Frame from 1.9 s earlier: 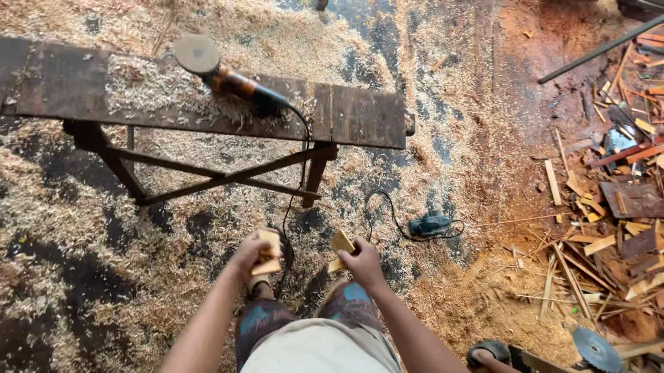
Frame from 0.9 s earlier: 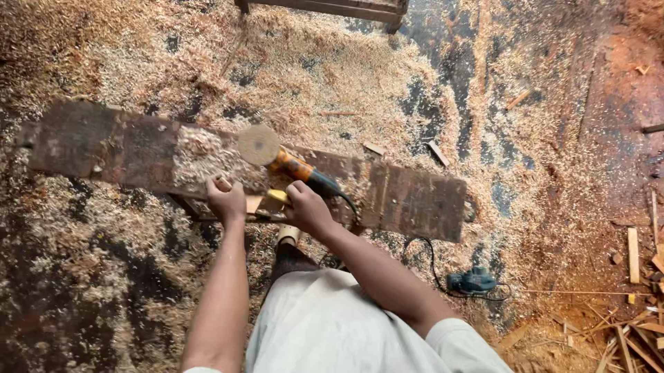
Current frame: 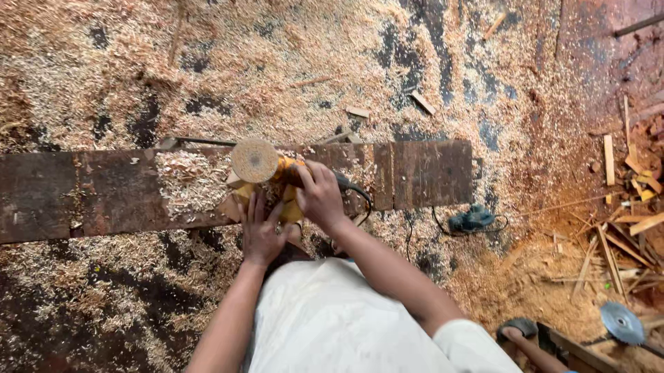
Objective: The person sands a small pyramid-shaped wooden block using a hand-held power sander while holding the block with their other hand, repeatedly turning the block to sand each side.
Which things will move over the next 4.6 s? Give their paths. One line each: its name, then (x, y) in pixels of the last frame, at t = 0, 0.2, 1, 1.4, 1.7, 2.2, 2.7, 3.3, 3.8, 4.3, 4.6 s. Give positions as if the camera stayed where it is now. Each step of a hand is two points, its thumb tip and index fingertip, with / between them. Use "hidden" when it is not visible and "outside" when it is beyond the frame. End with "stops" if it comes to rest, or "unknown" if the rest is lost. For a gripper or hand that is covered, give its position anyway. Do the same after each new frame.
orange and black power sander: (290, 172) (292, 164) (580, 234) (601, 248) (594, 236) (597, 220) (559, 202) (542, 204) (497, 216) (487, 214) (492, 213)
small pyramid-shaped wooden block: (292, 210) (292, 210) (344, 195) (412, 170) (481, 149) stops
left hand: (292, 225)/(282, 203) (290, 217)/(278, 200) (332, 204)/(329, 186) (394, 175)/(392, 154) (457, 256)/(452, 226) (464, 249)/(455, 237) (434, 237)/(434, 228) (428, 236)/(417, 231) (403, 237)/(390, 222) (391, 234)/(380, 215) (396, 233)/(385, 216)
right hand: (300, 189)/(301, 168) (296, 175)/(294, 150) (479, 233)/(480, 214) (495, 236)/(490, 224) (484, 221)/(484, 217) (497, 216)/(477, 210) (473, 224)/(463, 217) (462, 213)/(450, 208) (431, 221)/(422, 218) (423, 218)/(417, 216) (424, 218)/(418, 215)

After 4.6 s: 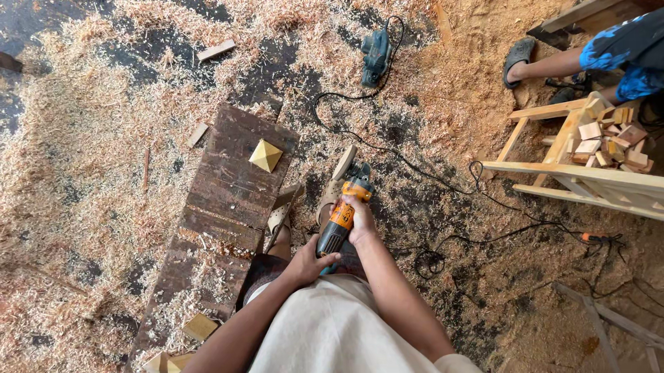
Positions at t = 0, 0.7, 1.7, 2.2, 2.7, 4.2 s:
orange and black power sander: (345, 209) (339, 212) (323, 210) (323, 211) (323, 211) (331, 212)
small pyramid-shaped wooden block: (266, 155) (283, 152) (289, 149) stops
left hand: (339, 257)/(322, 240) (282, 170)/(282, 145) (285, 160)/(290, 146) (286, 162)/(291, 148) (286, 163)/(291, 149) (284, 173)/(283, 144)
right hand: (345, 197)/(341, 194) (335, 200)/(331, 199) (314, 198)/(313, 195) (314, 198)/(313, 196) (314, 198)/(313, 198) (323, 200)/(321, 200)

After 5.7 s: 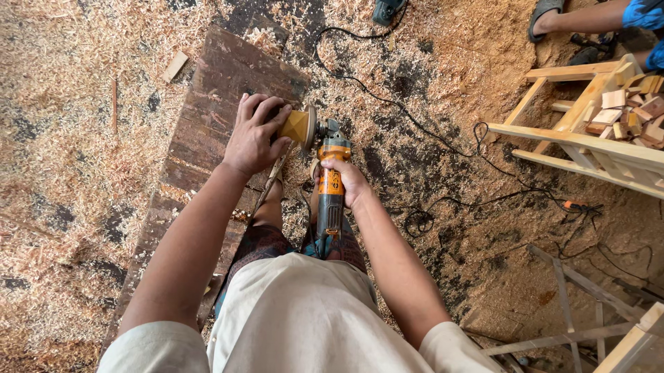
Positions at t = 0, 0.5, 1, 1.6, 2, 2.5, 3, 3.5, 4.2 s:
orange and black power sander: (331, 178) (348, 183) (347, 181) (332, 181) (332, 181) (334, 181) (336, 179) (353, 186) (327, 183)
small pyramid-shaped wooden block: (294, 125) (286, 125) (281, 120) (289, 126) (293, 127) (295, 128) (295, 127) (282, 130) (284, 132)
left hand: (289, 142)/(289, 107) (279, 137)/(275, 94) (275, 141)/(273, 105) (281, 142)/(287, 119) (283, 140)/(291, 120) (285, 142)/(292, 122) (282, 138)/(292, 118) (284, 149)/(271, 111) (276, 148)/(278, 115)
right hand: (322, 165)/(320, 162) (341, 171)/(337, 170) (340, 170)/(337, 170) (324, 169)/(320, 166) (324, 169)/(319, 166) (326, 168)/(321, 169) (328, 166)/(323, 165) (349, 174)/(343, 169) (321, 172)/(315, 169)

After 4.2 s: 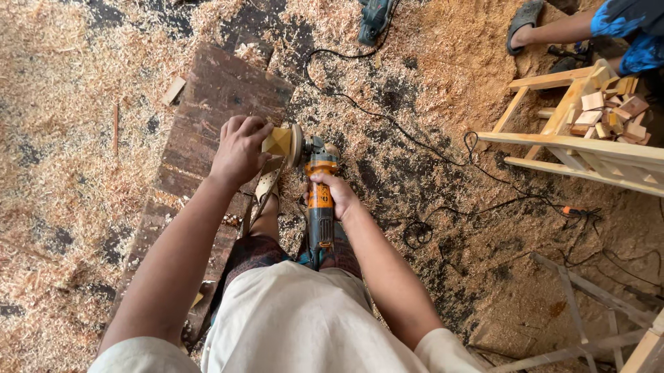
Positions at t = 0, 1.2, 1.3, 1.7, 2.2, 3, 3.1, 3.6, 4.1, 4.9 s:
orange and black power sander: (320, 191) (326, 186) (327, 186) (352, 192) (331, 182) (326, 178) (329, 176) (329, 177) (338, 175) (332, 178)
left hand: (270, 157)/(271, 126) (271, 157)/(277, 130) (271, 159)/(275, 130) (268, 164)/(257, 132) (267, 164)/(251, 132) (272, 159)/(261, 128) (273, 159)/(262, 129) (274, 158)/(264, 129) (269, 157)/(265, 128) (272, 162)/(262, 133)
right hand: (313, 180)/(308, 178) (317, 176)/(313, 175) (317, 176)/(313, 173) (350, 185)/(339, 174) (319, 192)/(316, 178) (313, 185)/(313, 174) (316, 185)/(316, 174) (316, 186)/(317, 176) (325, 181)/(327, 168) (319, 188)/(319, 177)

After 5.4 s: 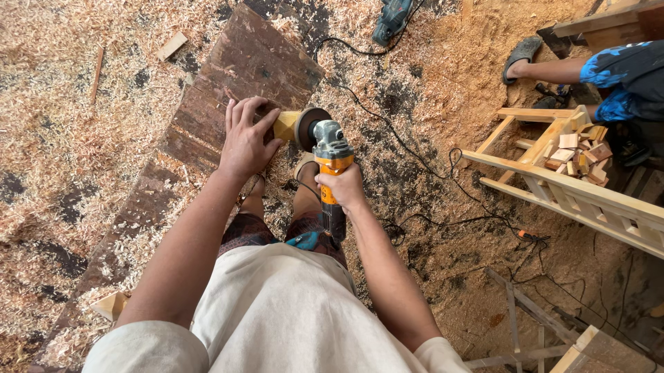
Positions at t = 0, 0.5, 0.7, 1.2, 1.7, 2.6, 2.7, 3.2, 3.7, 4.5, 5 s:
orange and black power sander: (332, 171) (329, 169) (332, 171) (329, 170) (348, 176) (339, 170) (343, 169) (333, 169) (357, 177) (347, 176) (331, 174)
left hand: (280, 145)/(277, 114) (280, 145)/(277, 113) (280, 146)/(277, 114) (281, 146)/(278, 114) (280, 146)/(278, 113) (283, 145)/(282, 114) (283, 144)/(282, 113) (282, 145)/(281, 112) (267, 121)/(279, 91) (278, 147)/(278, 113) (280, 147)/(279, 116)
right hand: (319, 178)/(320, 170) (315, 175)/(317, 169) (319, 177)/(320, 168) (314, 175)/(316, 169) (335, 180)/(337, 167) (324, 174)/(327, 166) (328, 175)/(332, 164) (317, 175)/(321, 164) (344, 180)/(348, 170) (334, 182)/(336, 171) (316, 180)/(317, 172)

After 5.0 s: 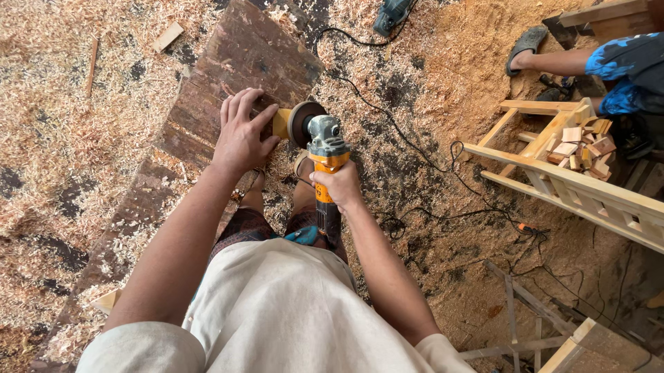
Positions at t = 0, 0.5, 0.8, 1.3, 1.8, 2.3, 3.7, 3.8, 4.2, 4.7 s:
orange and black power sander: (328, 169) (337, 168) (327, 169) (331, 168) (358, 171) (351, 173) (329, 166) (330, 166) (339, 168) (326, 169)
left hand: (276, 141)/(275, 109) (277, 141)/(275, 108) (277, 142)/(275, 108) (278, 142)/(274, 108) (274, 129)/(257, 91) (278, 141)/(270, 105) (277, 144)/(274, 112) stops
right hand: (313, 175)/(314, 166) (323, 172)/(325, 162) (313, 174)/(315, 164) (315, 174)/(317, 164) (345, 172)/(350, 161) (337, 177)/(340, 166) (313, 173)/(314, 161) (316, 172)/(317, 160) (324, 172)/(326, 160) (312, 176)/(314, 167)

